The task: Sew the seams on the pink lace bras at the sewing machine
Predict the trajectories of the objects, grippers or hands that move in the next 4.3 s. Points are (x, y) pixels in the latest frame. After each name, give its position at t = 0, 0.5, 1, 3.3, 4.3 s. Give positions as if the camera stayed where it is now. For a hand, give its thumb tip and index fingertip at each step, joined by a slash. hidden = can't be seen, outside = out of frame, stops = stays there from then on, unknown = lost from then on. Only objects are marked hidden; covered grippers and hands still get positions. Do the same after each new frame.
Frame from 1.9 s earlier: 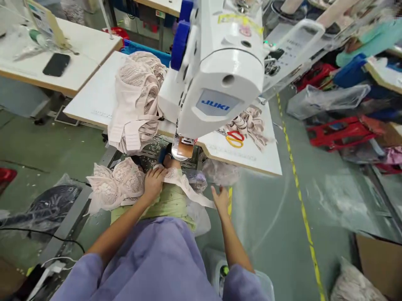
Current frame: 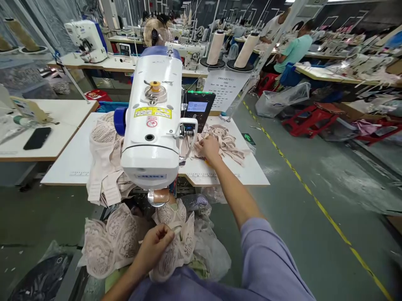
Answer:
pink lace bra: (173, 241) (157, 240) (161, 239) (158, 220) (159, 215)
pink bra strap: (199, 148) (194, 281) (190, 208) hidden hidden
left hand: (176, 231)/(169, 241) (142, 223)/(149, 221) (168, 244)/(174, 265) (159, 201)/(166, 199) (154, 206)/(160, 204)
right hand: (198, 143)/(201, 145) (201, 275)/(199, 278) (210, 190)/(191, 201) (168, 180)/(173, 183) (166, 177)/(171, 179)

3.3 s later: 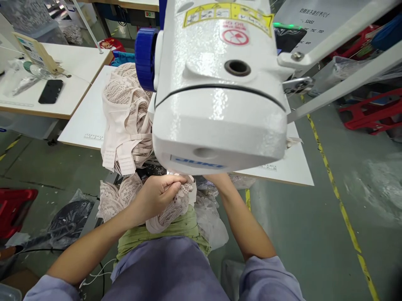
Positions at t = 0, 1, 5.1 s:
pink lace bra: (175, 203) (176, 198) (176, 194)
left hand: (179, 183)/(186, 181) (172, 188)/(178, 185) (168, 175)/(163, 174)
right hand: (191, 160)/(198, 164) (189, 155)/(196, 159) (190, 153)/(193, 156)

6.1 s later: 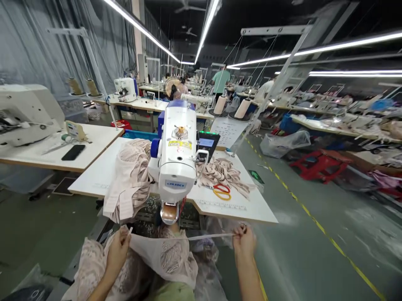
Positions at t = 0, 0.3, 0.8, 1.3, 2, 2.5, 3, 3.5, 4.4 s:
pink lace bra: (166, 255) (170, 257) (171, 255) (170, 253) (176, 250) (173, 247) (170, 243) (168, 242) (169, 237)
left hand: (133, 234)/(131, 234) (162, 251)/(165, 248) (167, 260)/(165, 265) (167, 257)/(168, 263) (159, 262)/(161, 265) (165, 246)/(167, 249) (164, 241)/(166, 243) (165, 242)/(167, 243) (168, 243)/(163, 251)
right hand: (241, 219)/(243, 228) (175, 255)/(177, 254) (171, 263)/(170, 263) (176, 253)/(176, 258) (165, 276)/(162, 285) (168, 257)/(163, 260) (170, 245)/(166, 246) (171, 239)/(171, 248) (173, 244)/(170, 247)

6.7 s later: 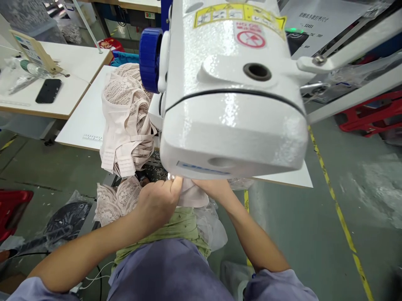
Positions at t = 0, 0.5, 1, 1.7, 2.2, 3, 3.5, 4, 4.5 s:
pink lace bra: (191, 193) (189, 193) (183, 192) (138, 238) (165, 216) (179, 218) (183, 218) (175, 227) (168, 233)
red and yellow scissors: (247, 158) (247, 158) (247, 158) (247, 158) (247, 158) (247, 158) (246, 147) (196, 240) (180, 235)
left hand: (169, 189)/(175, 186) (169, 188)/(175, 183) (167, 187)/(164, 179) (128, 208)/(125, 220) (148, 201)/(151, 205) (165, 201)/(164, 207) (167, 204)/(165, 209) (165, 201)/(170, 205) (158, 207)/(161, 215)
right hand: (190, 172)/(191, 176) (193, 175)/(187, 175) (192, 176)/(191, 166) (134, 227)/(133, 203) (152, 209)/(148, 208) (165, 209)/(160, 207) (250, 148)/(247, 141) (201, 240)/(201, 224) (187, 231)/(184, 220)

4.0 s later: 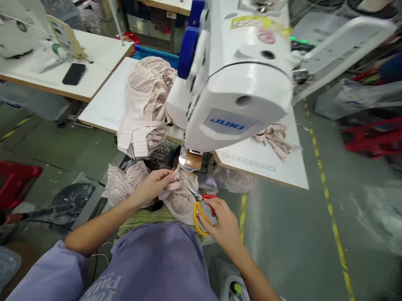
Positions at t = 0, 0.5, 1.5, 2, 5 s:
pink lace bra: (181, 197) (175, 200) (177, 196) (178, 195) (192, 173)
red and yellow scissors: (199, 206) (186, 199) (207, 195) (246, 152) (246, 152)
left hand: (175, 174)/(177, 180) (168, 178)/(170, 186) (168, 174)/(168, 177) (165, 173)/(165, 177) (184, 161)/(187, 160)
right hand: (201, 213)/(203, 200) (190, 204)/(188, 195) (208, 200)/(208, 191) (215, 169)/(214, 165) (204, 152)/(200, 152)

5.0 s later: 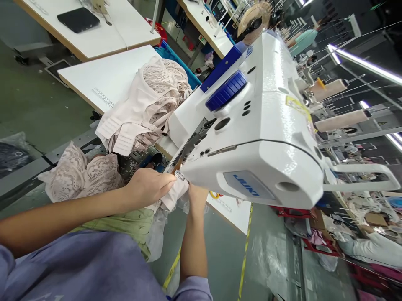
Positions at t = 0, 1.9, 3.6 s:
pink lace bra: (171, 194) (147, 207) (141, 240)
left hand: (170, 182)/(172, 180) (136, 178)/(131, 167) (166, 225)/(147, 225)
right hand: (189, 176)/(184, 174) (174, 236)/(166, 234) (178, 209)/(158, 207)

